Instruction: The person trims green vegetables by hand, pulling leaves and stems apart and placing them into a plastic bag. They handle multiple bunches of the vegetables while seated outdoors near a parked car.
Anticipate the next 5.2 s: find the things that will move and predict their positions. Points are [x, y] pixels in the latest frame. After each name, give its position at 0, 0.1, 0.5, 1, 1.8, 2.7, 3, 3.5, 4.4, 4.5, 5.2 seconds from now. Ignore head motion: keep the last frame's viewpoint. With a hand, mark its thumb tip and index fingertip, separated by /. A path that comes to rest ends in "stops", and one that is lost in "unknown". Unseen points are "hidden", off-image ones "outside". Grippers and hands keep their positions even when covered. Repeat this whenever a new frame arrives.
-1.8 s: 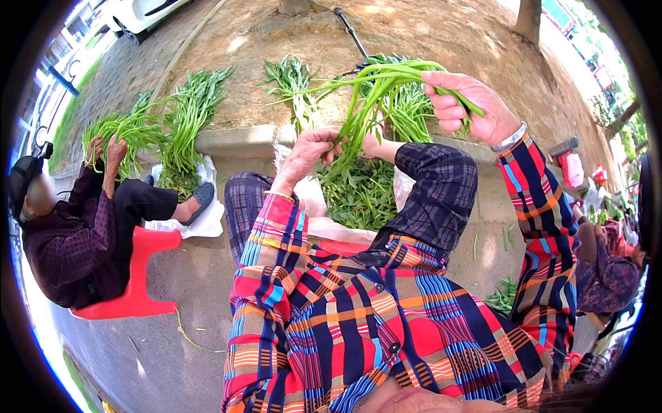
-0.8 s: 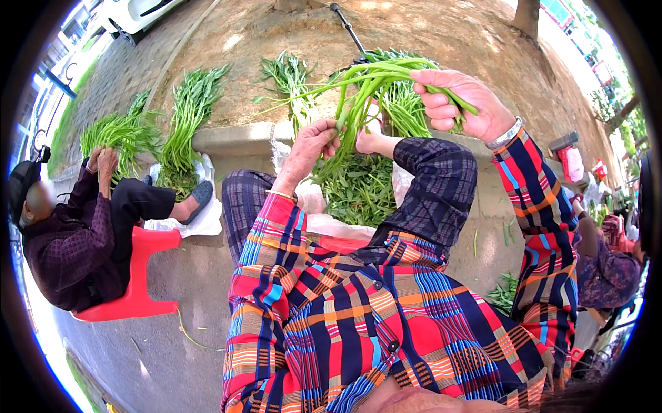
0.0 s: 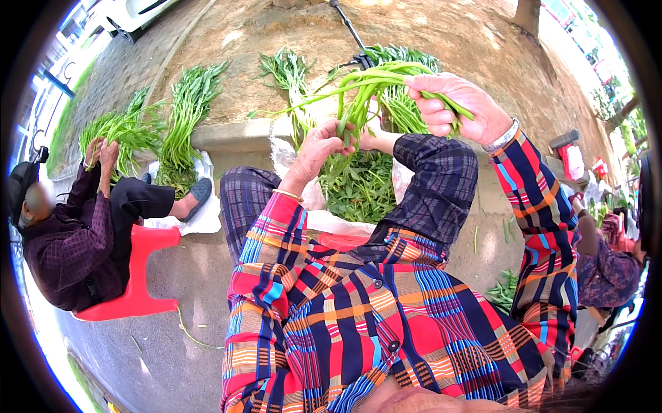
thin bunch of water spinach: [368, 86] [369, 86] [367, 87] [361, 98] [360, 103] [361, 107] [359, 108] [359, 110] [361, 109] [358, 109] [364, 90]
left hand: [341, 140]/[354, 130] [341, 132]/[352, 128] [334, 125]/[345, 130] [335, 133]/[341, 134] [331, 128]/[338, 135] [338, 131]/[344, 133] [335, 133]/[341, 133] [334, 136]/[341, 135] [335, 128]/[343, 132] [334, 129]/[341, 132] [323, 128]/[329, 119]
right hand: [412, 79]/[420, 95] [413, 79]/[421, 95] [409, 81]/[419, 98] [399, 94]/[408, 107] [395, 100]/[405, 112] [397, 104]/[408, 116] [394, 101]/[406, 116] [394, 106]/[403, 116] [393, 107]/[406, 118] [393, 107]/[406, 117] [414, 79]/[420, 95]

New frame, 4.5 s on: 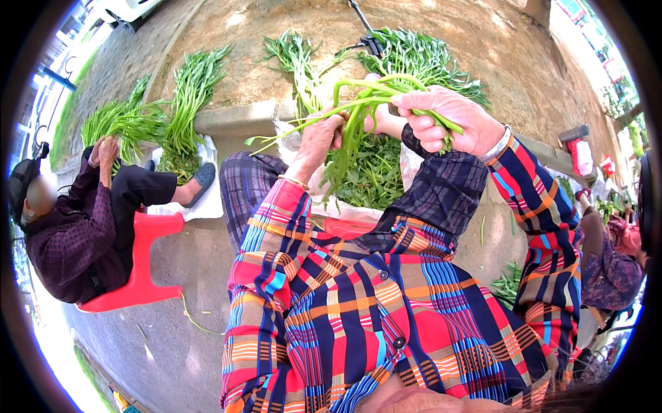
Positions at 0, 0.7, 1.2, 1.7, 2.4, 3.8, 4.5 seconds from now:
thin bunch of water spinach: [366, 99] [372, 79] [376, 68] [380, 117] [379, 135] [436, 113] hidden
large pile of water spinach: [416, 60] [416, 60] [416, 60] [416, 60] [416, 60] [416, 60] [413, 18]
left hand: [341, 118]/[349, 121] [330, 116]/[336, 108] [347, 148]/[343, 146] [374, 136]/[357, 75] [344, 173]/[355, 154] [425, 110]/[404, 113] [441, 117]/[415, 103]
right hand: [402, 100]/[415, 111] [424, 71]/[430, 87] [429, 55]/[438, 72] [388, 134]/[396, 143] [404, 155]/[415, 161] [441, 141]/[450, 129] [455, 124]/[468, 124]

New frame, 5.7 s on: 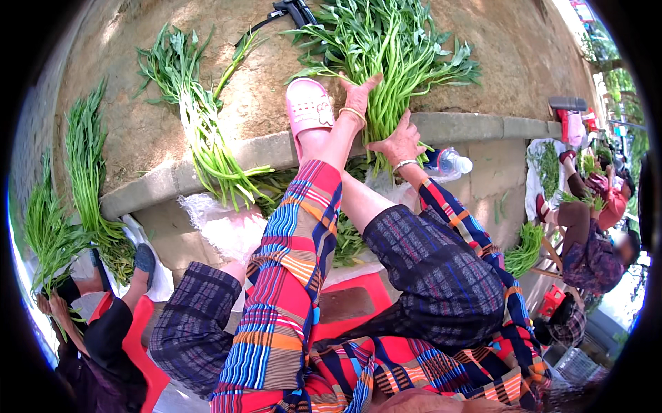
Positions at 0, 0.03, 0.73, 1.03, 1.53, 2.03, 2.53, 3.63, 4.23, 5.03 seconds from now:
bunch of water spinach with thick stems: [199, 116] [199, 116] [199, 116] [199, 116] [199, 116] [197, 127] [190, 132] [119, 190] [162, 241] [195, 292]
large pile of water spinach: [387, 70] [387, 67] [403, 57] [395, 59] [393, 65] [386, 63] [387, 68] [459, 176] stops
left hand: [379, 75]/[342, 72] [378, 70]/[344, 70] [408, 81]/[366, 56] [385, 64]/[330, 56] [243, 114]/[194, 102] [237, 146]/[185, 139] [209, 158]/[171, 141] [129, 198]/[107, 154] [180, 208]/[127, 150] [202, 200]/[150, 138]
right hand: [369, 149]/[409, 111] [369, 149]/[409, 112] [372, 150]/[413, 113] [374, 147]/[413, 110] [374, 146]/[412, 110] [385, 131]/[413, 109] [369, 144]/[409, 109] [345, 120]/[347, 110] [189, 319]/[197, 293] [220, 329]/[206, 295]

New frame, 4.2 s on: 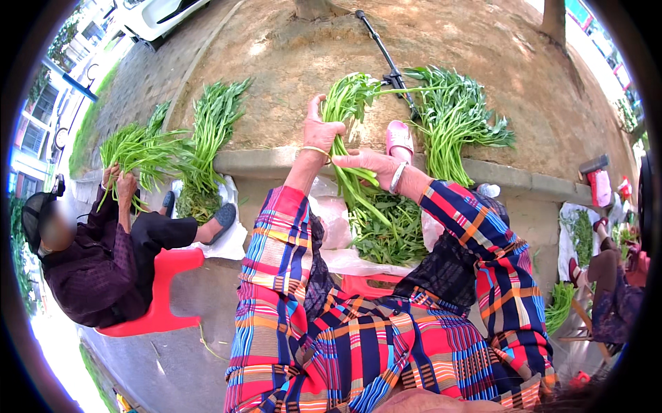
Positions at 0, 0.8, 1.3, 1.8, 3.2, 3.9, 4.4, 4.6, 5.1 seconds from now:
bunch of water spinach with thick stems: [339, 126] [348, 145] [364, 150] [378, 163] [337, 152] [355, 165] stops
left hand: [344, 128]/[327, 95] [355, 131]/[335, 100] [346, 120]/[339, 105] [368, 159]/[385, 130] [341, 128]/[340, 114] [360, 139]/[366, 132] stops
right hand: [336, 157]/[334, 165] [337, 186]/[335, 172] [352, 170]/[348, 165] [371, 160]/[362, 165] [417, 104]/[395, 103] [386, 142]/[385, 130] [386, 148]/[385, 145] [389, 147]/[389, 147] [391, 139]/[387, 129]

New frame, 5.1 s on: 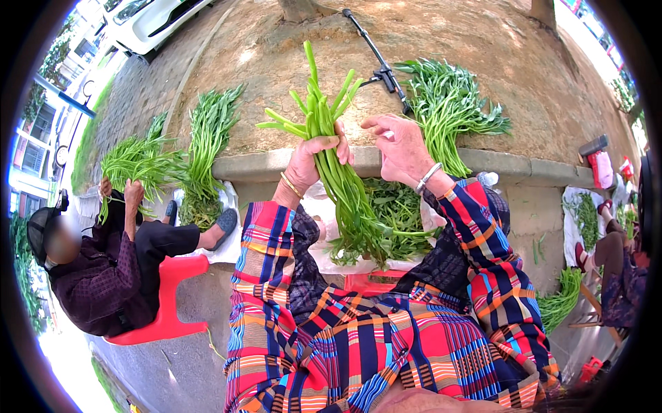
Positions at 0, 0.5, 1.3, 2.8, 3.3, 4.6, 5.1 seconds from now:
bunch of water spinach with thick stems: [333, 165] [336, 166] [342, 166] [375, 152] [377, 153] [384, 149] [387, 147]
left hand: [335, 139]/[344, 130] [338, 142]/[348, 136] [349, 137]/[351, 130] [386, 150]/[373, 125] [377, 133]/[377, 126] [365, 133]/[373, 135] [368, 141]/[373, 143]
right hand: [374, 134]/[370, 124] [362, 146]/[364, 146] [360, 142]/[360, 117] [389, 111]/[391, 108] [392, 110]/[389, 107] [399, 110]/[399, 101] [403, 109]/[404, 103]

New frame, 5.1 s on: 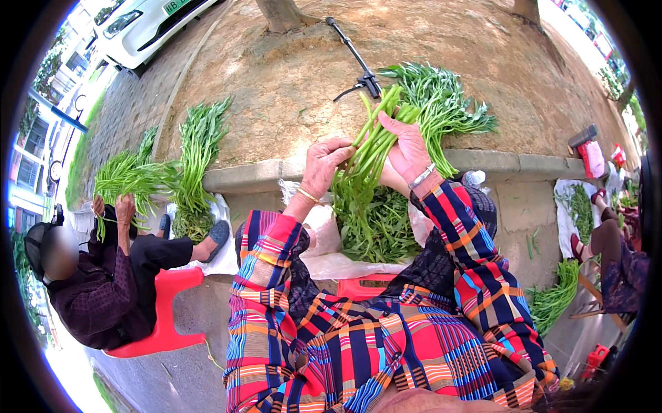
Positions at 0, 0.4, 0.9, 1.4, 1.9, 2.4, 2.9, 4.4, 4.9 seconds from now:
bunch of water spinach with thick stems: [370, 153] [376, 154] [367, 161] [367, 162] [366, 164] [364, 165] [368, 162] [378, 158] [401, 149]
left hand: [351, 148]/[357, 149] [358, 163]/[363, 162] [337, 124]/[343, 116] [342, 122]/[348, 116] [345, 113]/[351, 126] [348, 115]/[352, 122] [364, 117]/[362, 108] [389, 157]/[389, 137] [369, 167]/[374, 151]
right hand: [383, 114]/[384, 108] [372, 125]/[368, 114] [359, 136]/[354, 126] [356, 139]/[352, 126] [353, 146]/[352, 134] [347, 143]/[348, 128] [355, 139]/[356, 130] [378, 110]/[375, 111] [428, 87]/[423, 92]

